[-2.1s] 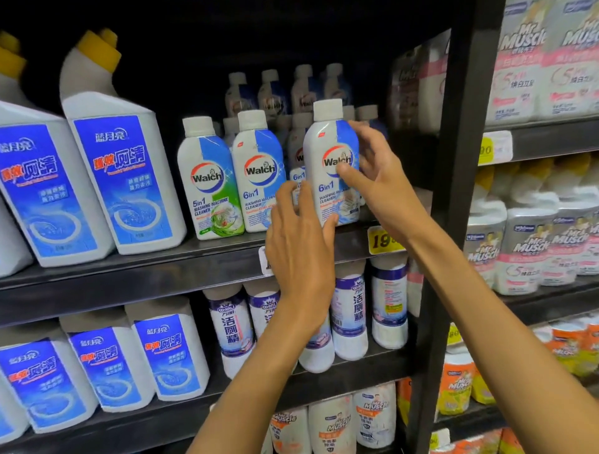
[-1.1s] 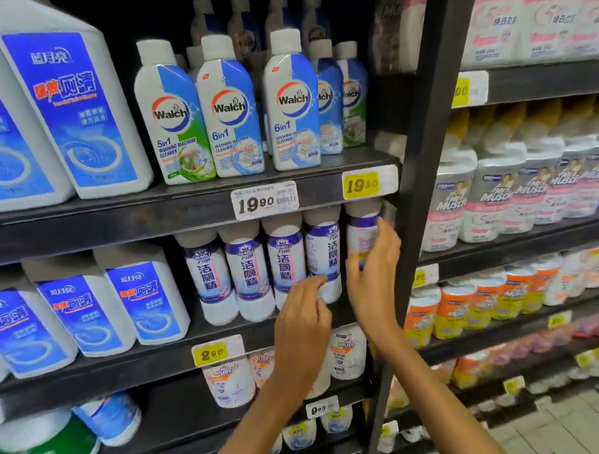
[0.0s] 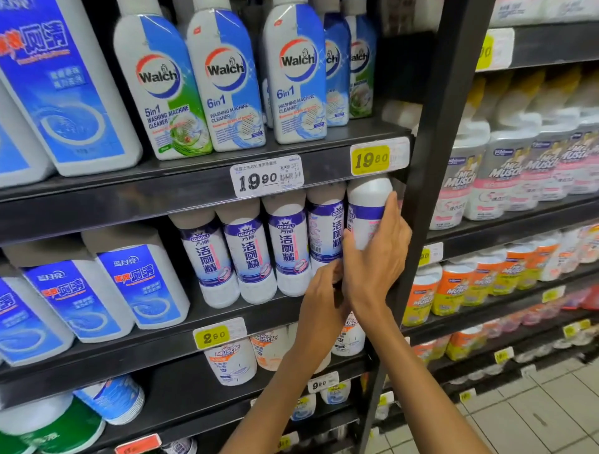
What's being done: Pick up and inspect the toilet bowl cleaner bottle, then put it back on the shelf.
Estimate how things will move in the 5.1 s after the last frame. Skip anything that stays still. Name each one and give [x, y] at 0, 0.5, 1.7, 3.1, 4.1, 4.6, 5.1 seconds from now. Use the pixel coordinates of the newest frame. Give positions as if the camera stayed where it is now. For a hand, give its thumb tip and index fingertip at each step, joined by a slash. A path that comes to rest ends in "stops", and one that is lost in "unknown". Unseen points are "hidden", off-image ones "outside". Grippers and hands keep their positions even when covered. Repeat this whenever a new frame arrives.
white toilet cleaner bottle with blue cap: [367, 227] [365, 303] [363, 425] outside [396, 429] [418, 398] [393, 268]
left hand: [350, 291]/[340, 261] [359, 326]/[355, 308] [322, 359]/[379, 386] [378, 410]/[354, 350] [332, 359]/[344, 334] [372, 357]/[365, 333] [383, 298]/[365, 278]
right hand: [349, 227]/[395, 196] [376, 261]/[405, 231] [385, 246]/[348, 251] [347, 290]/[351, 246] [328, 296]/[362, 238] [366, 265]/[391, 231] [356, 235]/[387, 208]

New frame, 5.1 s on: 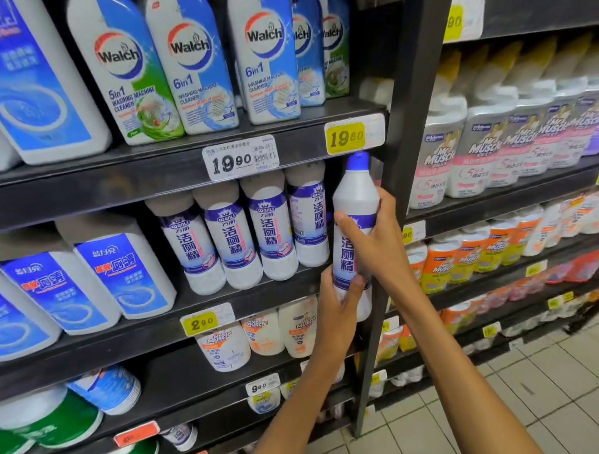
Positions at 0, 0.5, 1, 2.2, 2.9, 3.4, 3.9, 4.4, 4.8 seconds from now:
white toilet cleaner bottle with blue cap: [354, 236] [350, 213] [350, 205] [342, 197] stops
white toilet cleaner bottle with blue cap: [308, 213] [308, 213] [308, 213] [308, 213] [308, 213] [305, 201] [315, 217] [319, 268] [308, 303]
left hand: [364, 275]/[348, 258] [362, 269]/[337, 243] [370, 275]/[335, 242] [361, 279]/[343, 244] [317, 275]/[304, 243] unknown
right hand: [336, 215]/[366, 186] [338, 193]/[368, 160] [337, 189]/[362, 156] [334, 212]/[369, 165] [336, 222]/[363, 189] [293, 194]/[329, 173] [302, 201]/[337, 172] [316, 226]/[324, 215] [312, 253]/[295, 254]

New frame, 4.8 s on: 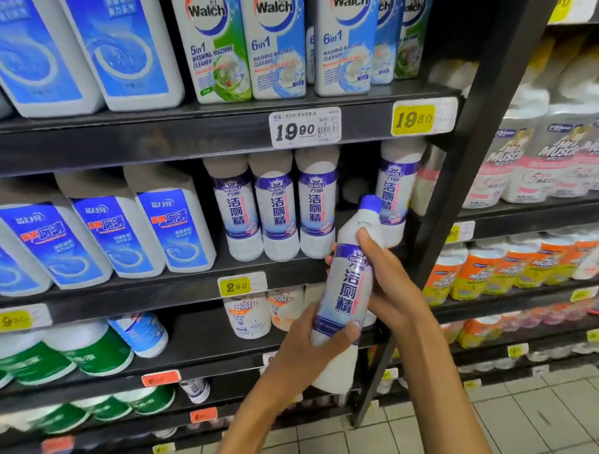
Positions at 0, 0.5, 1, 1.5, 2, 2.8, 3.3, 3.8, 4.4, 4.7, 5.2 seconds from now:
white toilet cleaner bottle with blue cap: [349, 281] [358, 290] [354, 306] [361, 309] [345, 306] [359, 312] [355, 302] [353, 294] [381, 264] [373, 268] [394, 253]
left hand: [365, 324]/[349, 303] [349, 334]/[355, 316] [320, 322]/[356, 328] [315, 319]/[360, 334] [299, 299]/[327, 325] [319, 315]/[362, 337] unknown
right hand: [359, 233]/[337, 234] [367, 211]/[352, 205] [363, 215]/[339, 217] [384, 219]/[360, 210] [336, 276]/[325, 255] [379, 213]/[346, 216] unknown

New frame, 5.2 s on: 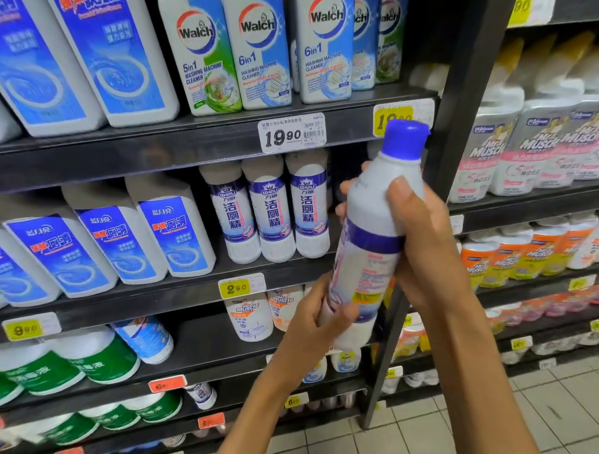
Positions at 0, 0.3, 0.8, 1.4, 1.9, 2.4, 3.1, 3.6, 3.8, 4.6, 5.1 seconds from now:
white toilet cleaner bottle with blue cap: [373, 242] [369, 248] [376, 228] [362, 199] [357, 178] [350, 177] [336, 183] stops
white toilet cleaner bottle with blue cap: [309, 200] [309, 200] [309, 200] [309, 200] [309, 200] [309, 200] [309, 200] [306, 195] [310, 197] [307, 230] [306, 260]
left hand: [372, 306]/[361, 267] [334, 284]/[379, 301] [384, 304]/[359, 267] [378, 277]/[345, 235] [362, 250]/[327, 222] [362, 246]/[332, 217] [306, 252]/[295, 224] [310, 250]/[288, 232] [319, 255]/[289, 229] [326, 285]/[295, 250] [314, 302]/[307, 286]
right hand: [387, 183]/[360, 176] [391, 168]/[344, 173] [360, 200]/[387, 178] [335, 180]/[371, 151] [333, 163]/[362, 142] [337, 199]/[362, 155] [330, 190]/[349, 167] [296, 177]/[322, 169] [304, 187]/[322, 168] [290, 204]/[323, 171] [295, 205]/[297, 205]

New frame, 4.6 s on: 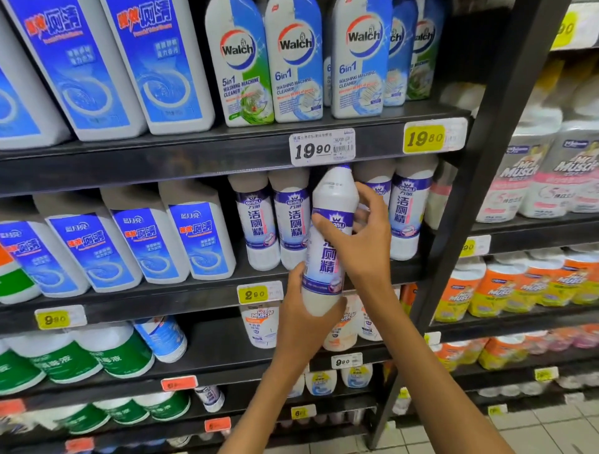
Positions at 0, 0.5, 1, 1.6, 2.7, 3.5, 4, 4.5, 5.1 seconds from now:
white toilet cleaner bottle with blue cap: [329, 242] [328, 273] [334, 292] [326, 294] [332, 280] [349, 295] [325, 281] [324, 267] [330, 236]
left hand: [345, 299]/[316, 260] [335, 315]/[327, 298] [309, 305]/[343, 314] [312, 305]/[351, 321] [338, 321]/[334, 307] [349, 366]/[344, 316] [305, 303]/[347, 313] [316, 299]/[337, 298] [346, 287]/[328, 259]
right hand: [315, 215]/[349, 184] [321, 217]/[321, 217] [331, 209]/[324, 217] [326, 206]/[321, 226] [330, 208]/[320, 213] [370, 266]/[329, 220] [348, 205]/[323, 205] [326, 215]/[328, 204] [318, 201]/[335, 187]

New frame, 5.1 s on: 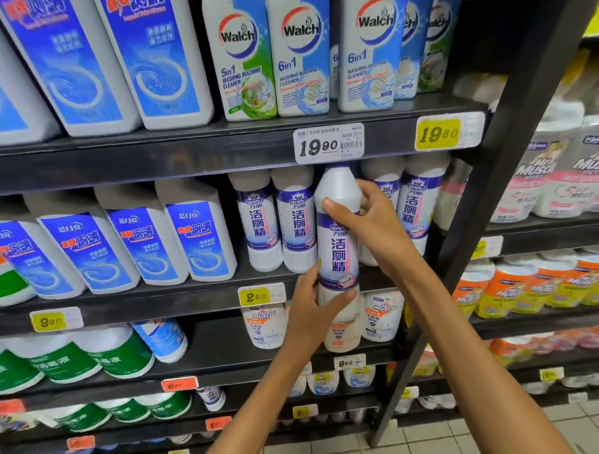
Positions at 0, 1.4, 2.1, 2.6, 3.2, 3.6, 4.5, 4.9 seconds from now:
white toilet cleaner bottle with blue cap: [337, 239] [339, 212] [337, 202] stops
white toilet cleaner bottle with blue cap: [296, 217] [296, 217] [296, 217] [294, 218] [282, 233] [296, 287] [296, 306] [288, 321]
left hand: [351, 290]/[333, 261] [347, 263]/[316, 231] [299, 268]/[279, 244] [306, 268]/[283, 244] [310, 279]/[275, 247] [309, 349]/[304, 317] [275, 331]/[309, 328] [264, 330]/[318, 345]
right hand: [323, 201]/[341, 185] [331, 203]/[358, 165] [274, 205]/[305, 185] [279, 188]/[309, 174] [272, 200]/[299, 172] [303, 215]/[282, 216] [291, 213]/[287, 220] [279, 228]/[269, 243]

